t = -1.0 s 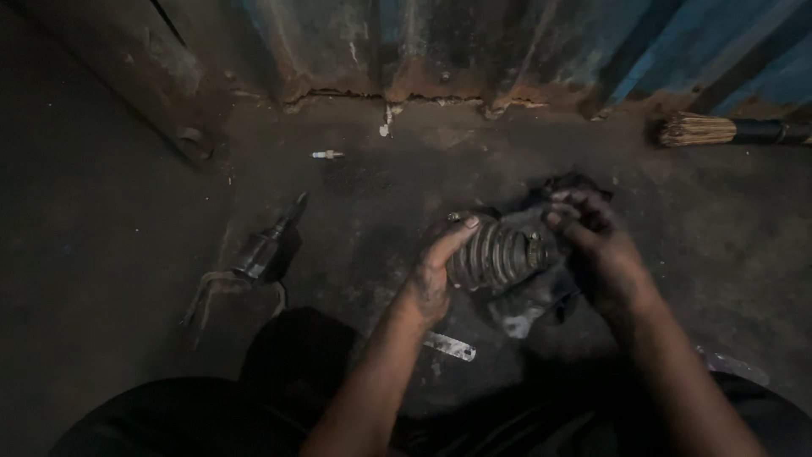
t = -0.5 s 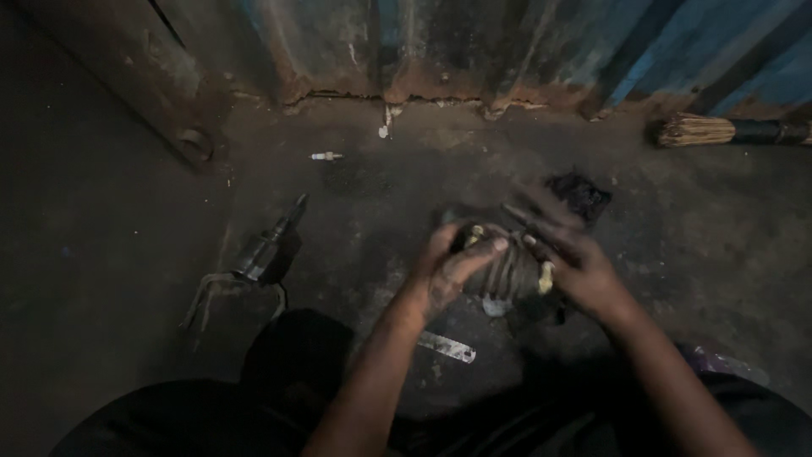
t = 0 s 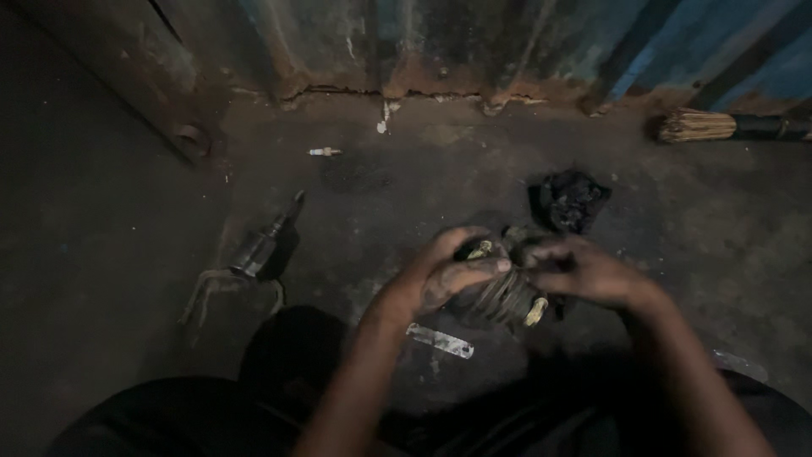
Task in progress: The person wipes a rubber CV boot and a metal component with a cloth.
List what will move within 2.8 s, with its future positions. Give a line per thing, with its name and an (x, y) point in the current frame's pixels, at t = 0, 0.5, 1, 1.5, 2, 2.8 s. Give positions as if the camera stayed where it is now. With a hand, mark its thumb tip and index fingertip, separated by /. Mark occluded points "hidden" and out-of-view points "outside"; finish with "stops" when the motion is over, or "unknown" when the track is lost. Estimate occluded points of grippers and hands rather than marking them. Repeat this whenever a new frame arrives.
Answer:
ribbed CV boot with metal fittings: (500, 284) (478, 246) (472, 239) (479, 245) (505, 259) (509, 266)
dirty grey cloth: (539, 260) (594, 285) (504, 270) (511, 276) (543, 283) (535, 292)
left hand: (512, 271)/(489, 236) (481, 224)/(468, 208) (477, 222)/(457, 209) (490, 233)/(473, 216) (530, 254)/(506, 231) (530, 278)/(505, 233)
right hand: (535, 285)/(528, 259) (600, 229)/(591, 206) (518, 276)/(523, 220) (523, 281)/(524, 224) (543, 286)/(565, 240) (545, 272)/(529, 233)

